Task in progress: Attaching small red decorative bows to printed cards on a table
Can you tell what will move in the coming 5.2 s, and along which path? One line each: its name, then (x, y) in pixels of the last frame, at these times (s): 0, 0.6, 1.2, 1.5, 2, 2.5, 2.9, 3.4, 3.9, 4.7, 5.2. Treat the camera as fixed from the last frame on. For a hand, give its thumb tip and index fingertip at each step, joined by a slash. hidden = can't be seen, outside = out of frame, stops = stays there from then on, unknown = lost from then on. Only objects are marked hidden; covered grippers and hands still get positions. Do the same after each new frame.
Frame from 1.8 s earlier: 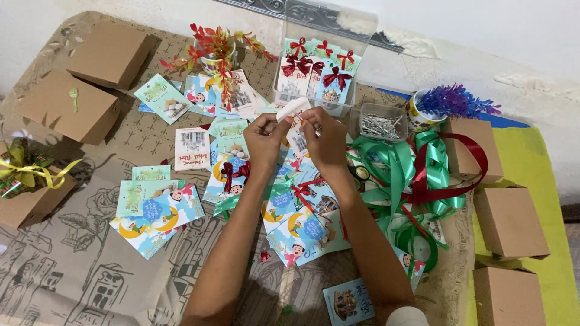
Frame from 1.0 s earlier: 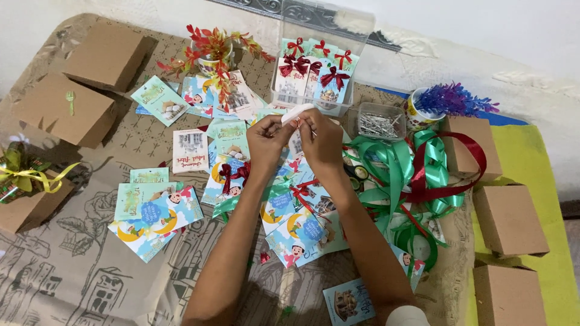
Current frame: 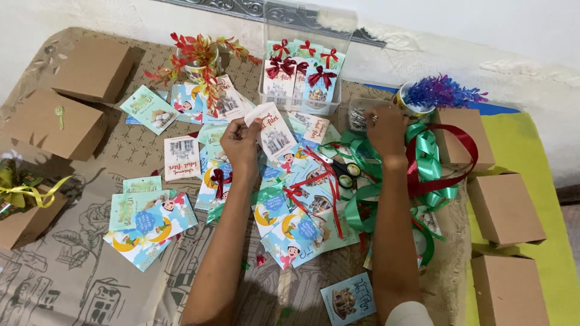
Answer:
white printed greeting card: (271, 130) (274, 131) (277, 133) (277, 134) (274, 133) (269, 135) (272, 137) (274, 144) (256, 154) stops
thin white twist tie: hidden hidden hidden hidden hidden (379, 112) (385, 103) (310, 119) (281, 131) (269, 137) (278, 131)
left hand: (258, 120)/(255, 121) (258, 121)/(255, 121) (259, 123)/(256, 123) (260, 124)/(257, 123) (258, 124)/(256, 123) (257, 123)/(255, 122) (259, 125)/(257, 124) (277, 135)/(269, 118) (278, 132)/(282, 128) (264, 124)/(266, 127) (277, 129)/(277, 128)
right hand: (370, 116)/(365, 114) (370, 117)/(366, 118) (386, 108)/(380, 106) (375, 124)/(371, 128) (368, 124)/(368, 125) (380, 117)/(382, 113) (387, 102)/(391, 94) (312, 117)/(313, 111) (286, 136)/(281, 130) (278, 140)/(276, 145) (278, 133)/(277, 129)

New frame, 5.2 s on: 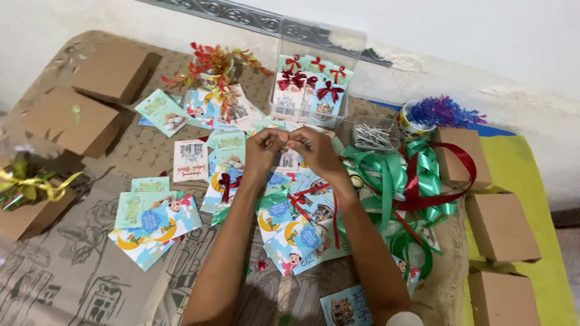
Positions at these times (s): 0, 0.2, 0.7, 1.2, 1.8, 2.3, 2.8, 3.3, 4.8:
small red ribbon bow: hidden hidden hidden hidden hidden (249, 178) (249, 178) (265, 149) (281, 131)
thin white twist tie: (286, 139) (285, 140) (289, 138) (289, 140) (235, 123) (237, 123) (240, 124) (250, 126) (278, 133)
left hand: (286, 136)/(286, 135) (284, 134)/(284, 133) (288, 137)/(290, 134) (288, 140)/(288, 137) (229, 125)/(231, 120) (231, 126)/(233, 121) (235, 126)/(237, 121) (248, 128)/(250, 122) (280, 135)/(279, 128)
right hand: (287, 141)/(286, 137) (287, 143)/(284, 142) (293, 135)/(288, 137) (295, 141)/(288, 146) (265, 164)/(261, 166) (258, 166)/(251, 168) (255, 173)/(249, 171) (273, 148)/(265, 150) (296, 134)/(295, 128)

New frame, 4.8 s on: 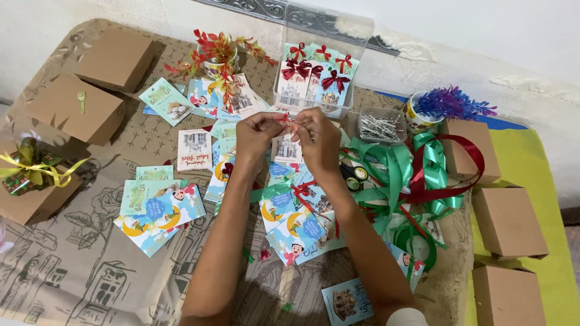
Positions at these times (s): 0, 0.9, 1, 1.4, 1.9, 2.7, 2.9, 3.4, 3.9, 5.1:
small red ribbon bow: (285, 120) (289, 121) (290, 121) (291, 123) (292, 132) (287, 128) (287, 127) (288, 127) stops
right hand: (300, 123)/(299, 118) (298, 127)/(299, 121) (297, 127)/(299, 120) (295, 127)/(303, 114) (299, 135)/(293, 115) (287, 128)/(285, 119) (287, 128)/(288, 121) (290, 125)/(291, 123) stops

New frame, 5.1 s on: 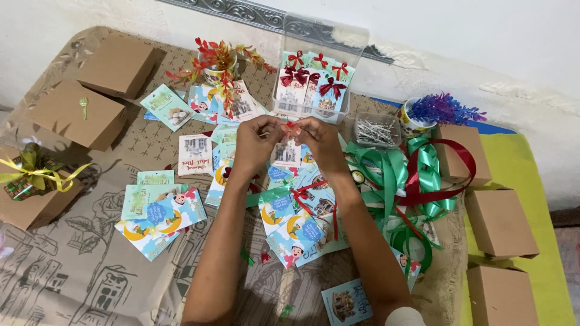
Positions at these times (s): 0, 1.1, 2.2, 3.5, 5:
small red ribbon bow: (291, 129) (288, 128) (283, 129) (296, 137) (310, 119)
left hand: (284, 128)/(287, 124) (282, 129)/(289, 127) (279, 128)/(283, 128) (290, 140)/(295, 140) (285, 131)/(275, 123)
right hand: (294, 129)/(293, 127) (293, 126)/(291, 127) (289, 132)/(288, 128) (300, 136)/(298, 137) (311, 121)/(311, 124)

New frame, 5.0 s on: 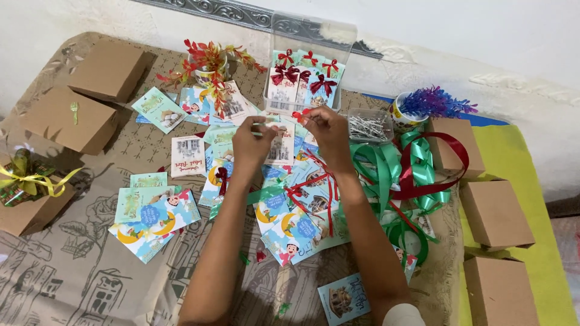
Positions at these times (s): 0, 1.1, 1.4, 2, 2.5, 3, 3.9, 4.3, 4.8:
white printed greeting card: (280, 143) (303, 137) (302, 138) (299, 133) (292, 130) stops
small red ribbon bow: (301, 116) (312, 108) (307, 111) (311, 112) (298, 118) (297, 116) (297, 115) (304, 112) (306, 111)
left hand: (277, 129)/(267, 122) (296, 141)/(294, 131) (294, 130)/(294, 129) (295, 128)/(294, 124) (296, 123)/(291, 120) stops
right hand: (301, 118)/(301, 122) (310, 110)/(311, 107) (308, 113)/(309, 109) (311, 114)/(311, 111) (295, 118)/(297, 117) (295, 116)/(296, 118) (298, 117)/(297, 121) (301, 115)/(302, 119) (304, 113)/(304, 118)

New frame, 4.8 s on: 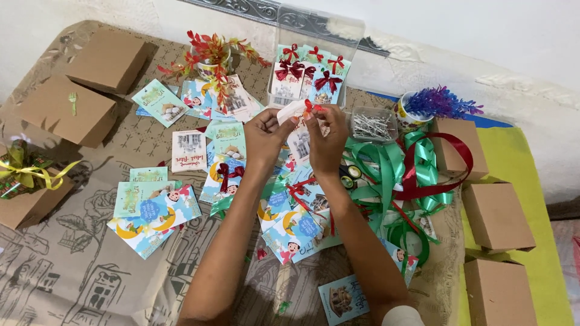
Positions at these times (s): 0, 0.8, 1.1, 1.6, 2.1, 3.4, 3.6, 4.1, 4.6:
small red ribbon bow: (312, 108) (308, 109) (305, 110) (305, 115) (309, 114) (307, 116) stops
left hand: (297, 119)/(292, 118) (299, 118)/(299, 115) (292, 120)/(292, 117) (292, 119)/(293, 114) (296, 122)/(296, 116) (301, 121)/(300, 113) (297, 120)/(297, 113) (300, 124)/(302, 114) (300, 124)/(304, 113)
right hand: (310, 110)/(310, 115) (303, 112)/(306, 114) (303, 114)/(305, 112) (312, 113)/(306, 115) (305, 122)/(307, 117) (306, 116)/(308, 110) (309, 115)/(308, 110) (312, 116)/(309, 114) (313, 113)/(308, 109)

